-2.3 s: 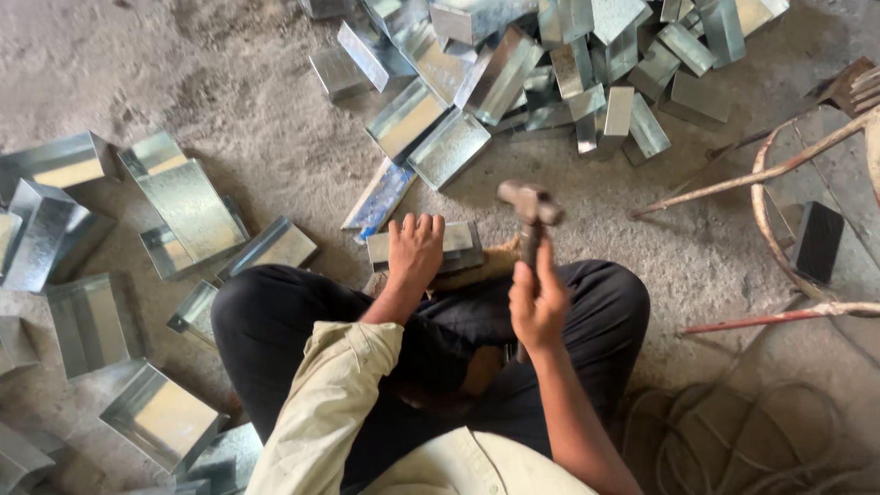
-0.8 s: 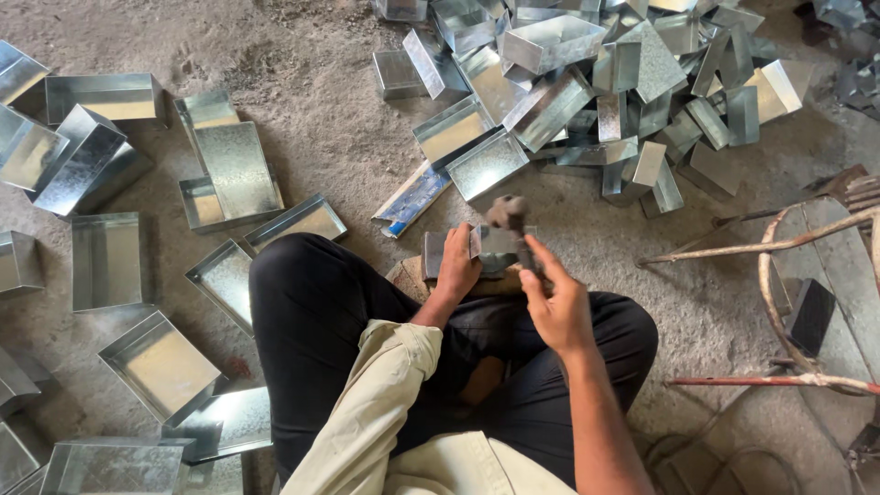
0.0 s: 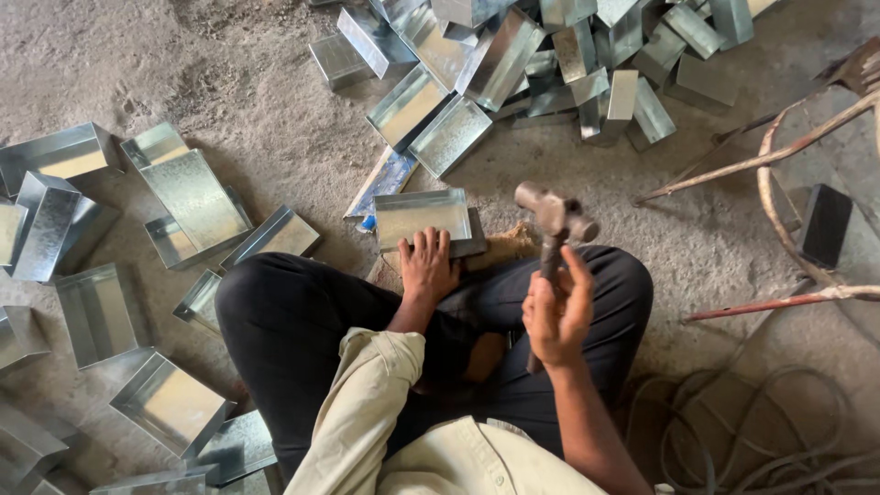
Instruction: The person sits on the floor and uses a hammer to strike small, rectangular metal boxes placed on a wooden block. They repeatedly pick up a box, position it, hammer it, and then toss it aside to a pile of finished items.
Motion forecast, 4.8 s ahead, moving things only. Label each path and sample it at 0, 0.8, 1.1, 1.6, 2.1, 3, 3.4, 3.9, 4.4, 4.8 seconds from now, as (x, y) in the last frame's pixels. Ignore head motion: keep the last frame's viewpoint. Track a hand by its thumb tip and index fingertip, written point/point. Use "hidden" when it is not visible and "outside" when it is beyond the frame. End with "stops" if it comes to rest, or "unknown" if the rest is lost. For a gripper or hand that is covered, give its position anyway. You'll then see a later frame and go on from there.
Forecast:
ball-peen hammer: (551, 250) (612, 275) (520, 282) (518, 272) (516, 281) (502, 312) (511, 312) (499, 309) (499, 316) (499, 280)
rectangular sheet-metal box: (422, 219) (424, 238) (426, 244) (423, 230) (455, 222) (435, 215) (427, 210) (413, 240) (424, 262) (425, 262)
left hand: (460, 262)/(443, 233) (452, 205)/(439, 225) (450, 209)/(438, 228) (457, 200)/(443, 218) (417, 214)/(429, 237) (449, 217)/(439, 218) (452, 229)/(463, 199) (446, 251)/(442, 225) (428, 241)/(444, 220) (425, 245)/(439, 217)
right hand: (541, 284)/(563, 248) (577, 306)/(622, 277) (514, 296)/(524, 263) (511, 280)/(518, 250) (512, 316)/(538, 266) (500, 331)/(508, 297) (503, 326)/(509, 305) (488, 320)/(492, 296) (488, 328)/(500, 298) (490, 299)/(503, 264)

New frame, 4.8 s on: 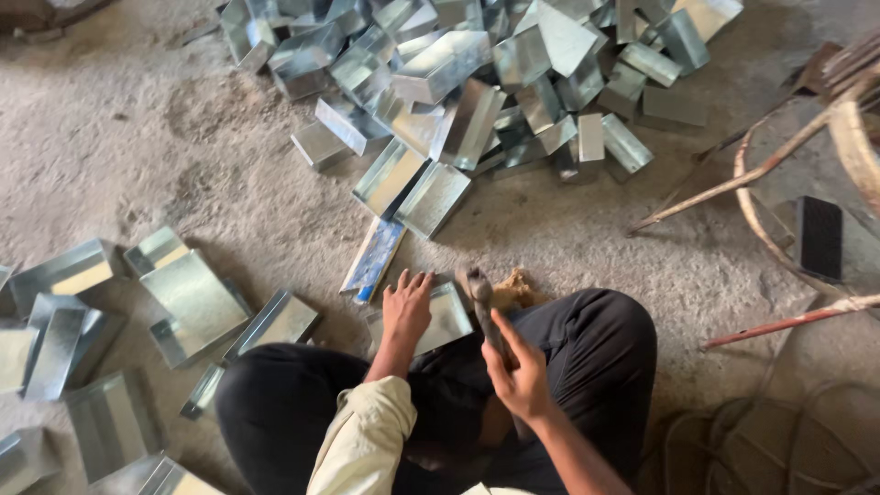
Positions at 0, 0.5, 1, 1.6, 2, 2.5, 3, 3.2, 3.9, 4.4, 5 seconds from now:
ball-peen hammer: (492, 330) (520, 306) (505, 289) (509, 299) (454, 291) (497, 292) (552, 290) (550, 301) (622, 315) (556, 299) (523, 319)
rectangular sheet-metal box: (424, 319) (410, 297) (414, 295) (456, 280) (458, 273) (421, 293) (398, 284) (398, 283) (410, 297) stops
left hand: (421, 303)/(430, 274) (429, 286)/(431, 266) (433, 285)/(430, 278) (437, 293)/(425, 270) (439, 286)/(419, 260) (435, 283)/(430, 264) (442, 297)/(419, 280) (448, 311)/(425, 295) (433, 269)/(427, 292) stops
right hand: (487, 350)/(494, 314) (519, 334)/(534, 291) (502, 316)/(512, 275) (516, 334)/(524, 282) (463, 320)/(455, 275) (501, 320)/(507, 272) (553, 331)/(571, 284) (544, 349)/(570, 312) (588, 370)/(636, 320) (559, 339)/(572, 294) (522, 341)/(525, 304)

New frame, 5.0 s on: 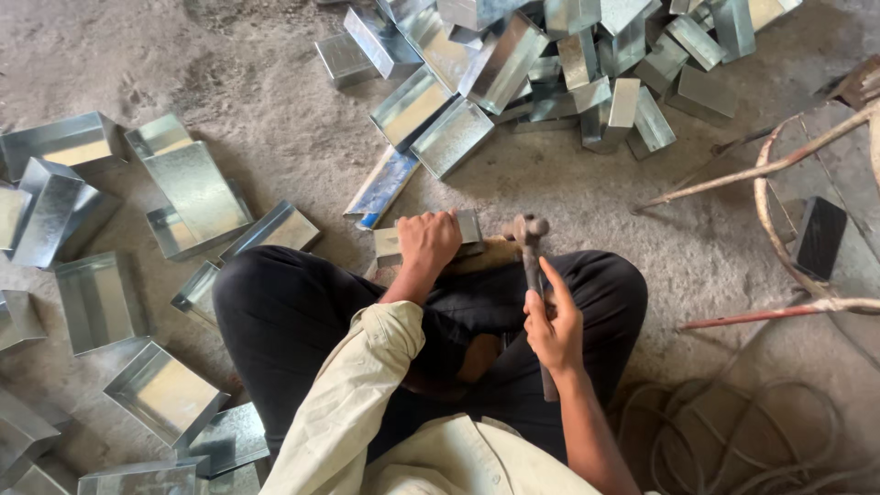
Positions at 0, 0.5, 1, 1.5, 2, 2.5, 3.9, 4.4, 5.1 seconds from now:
ball-peen hammer: (535, 275) (491, 280) (497, 304) (475, 280) (461, 277) (455, 288) (475, 250) (470, 271) (472, 266)
rectangular sheet-metal box: (426, 237) (457, 219) (425, 203) (413, 245) (402, 219) outside hidden hidden hidden
rectangular sheet-metal box: (274, 235) (274, 235) (274, 235) (274, 235) (274, 235) (274, 235) (221, 286) (156, 166) (411, 246)
left hand: (456, 212)/(442, 236) (416, 204)/(425, 228) (443, 219)/(433, 224) (406, 228)/(373, 202) (385, 237)/(356, 219) (403, 105)/(388, 58) (222, 300)/(222, 290) (183, 181)/(163, 194) (416, 232)/(409, 199)
right hand: (529, 295)/(540, 261) (492, 317)/(515, 273) (493, 325)/(506, 285) (462, 286)/(480, 260) (447, 275)/(468, 253) (439, 293)/(458, 270) (457, 269)/(475, 238) (457, 276)/(464, 262) (460, 275)/(481, 247)

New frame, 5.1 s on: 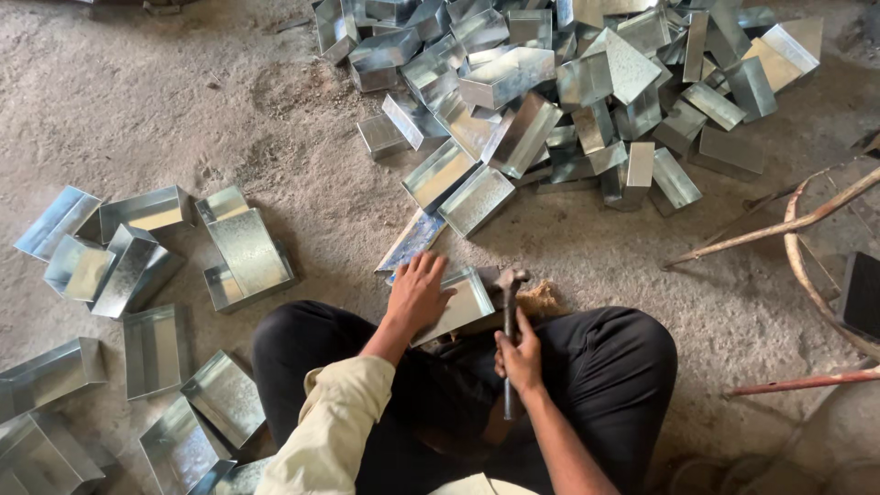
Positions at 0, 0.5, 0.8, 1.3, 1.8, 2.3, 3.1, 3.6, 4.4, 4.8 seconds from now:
ball-peen hammer: (509, 323) (500, 309) (550, 284) (540, 284) (510, 270) (505, 280) (568, 286) (577, 294) (599, 287) (533, 331)
rectangular sheet-metal box: (447, 305) (453, 306) (451, 281) (450, 280) (493, 269) (494, 269) (452, 259) (450, 280) (444, 280) (433, 273)
left hand: (450, 291)/(442, 261) (445, 292)/(456, 275) (468, 274)/(471, 255) (465, 271)/(466, 262) (472, 281)/(463, 254) (473, 282)/(467, 256) (485, 293)/(464, 275) (475, 262)/(458, 274) (467, 253)/(447, 279) (456, 247)/(442, 270)
right hand: (497, 333)/(517, 305) (489, 320)/(504, 294) (536, 322)/(562, 285) (532, 312)/(546, 274) (508, 304)/(512, 267) (508, 309)/(512, 274) (556, 332)/(576, 305) (566, 336)/(586, 310) (578, 334)/(599, 314) (524, 355)/(533, 332)

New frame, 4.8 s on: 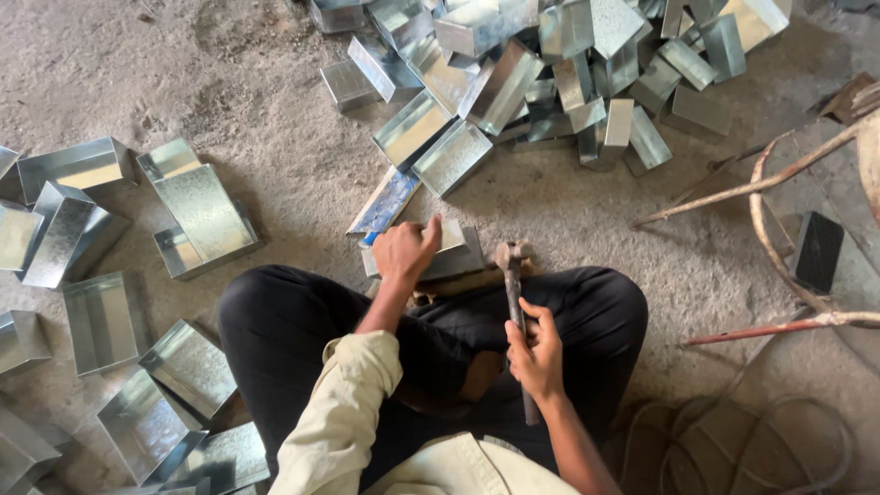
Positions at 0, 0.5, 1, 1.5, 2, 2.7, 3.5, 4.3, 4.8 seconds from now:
ball-peen hammer: (517, 305) (516, 288) (528, 303) (532, 294) (517, 261) (551, 262) (470, 266) (555, 259) (552, 269)
rectangular sheet-metal box: (413, 246) (456, 235) (405, 235) (418, 273) (421, 270) (429, 255) (476, 247) (423, 231) (427, 250)
left hand: (437, 219)/(421, 242) (417, 232)/(429, 252) (426, 239)/(421, 222) (430, 248)/(437, 230) (436, 247)/(446, 230) (448, 249)/(450, 235) (453, 260)/(446, 236) (459, 268)/(443, 249) (453, 234)/(434, 239)
right hand: (508, 330)/(516, 307) (507, 336)/(524, 312) (528, 328)/(532, 305) (529, 331)/(538, 308) (516, 294)/(524, 271) (546, 291)/(556, 258) (480, 288)/(480, 258) (546, 307)/(563, 280) (549, 316)/(572, 283)

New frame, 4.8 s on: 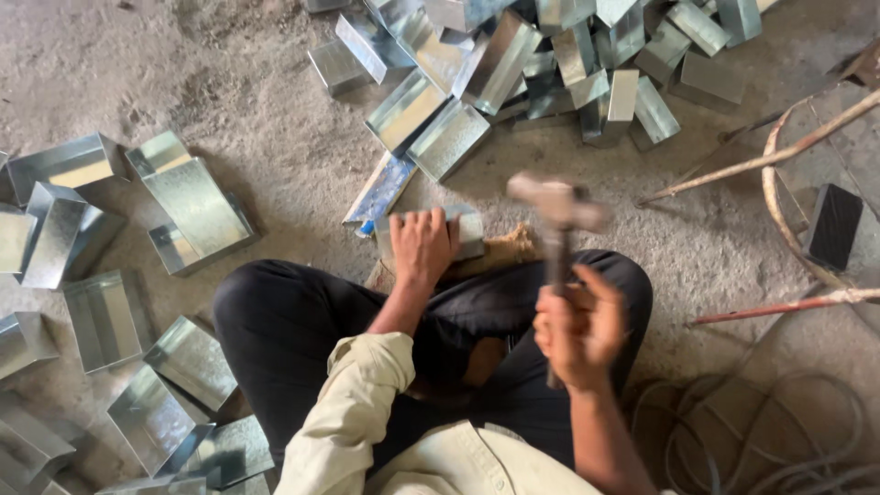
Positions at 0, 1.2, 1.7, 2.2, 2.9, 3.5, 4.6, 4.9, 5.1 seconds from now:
ball-peen hammer: (558, 254) (499, 281) (506, 284) (489, 274) (498, 270) (477, 256) stops
rectangular sheet-metal box: (429, 235) (457, 224) (411, 216) (423, 235) outside hidden hidden hidden hidden
rectangular sheet-metal box: (197, 206) (197, 206) (197, 206) (197, 206) (197, 206) (205, 195) (267, 371) stops
rectangular sheet-metal box: (12, 241) (12, 241) (12, 241) (12, 241) (12, 241) (12, 241) (12, 241) outside outside
left hand: (455, 218)/(436, 224) (416, 220)/(425, 238) (440, 228)/(427, 231) (403, 242)/(381, 237) (252, 145)/(191, 121) (252, 220)/(164, 219) (96, 253)/(48, 231) (86, 221)/(37, 208) (86, 240)/(62, 225)
right hand: (556, 303)/(579, 268) (503, 330)/(509, 303) (497, 305)/(509, 272) (481, 282)/(490, 259) (489, 288)/(498, 263) (465, 276)/(479, 250) (471, 280)/(485, 253) stops

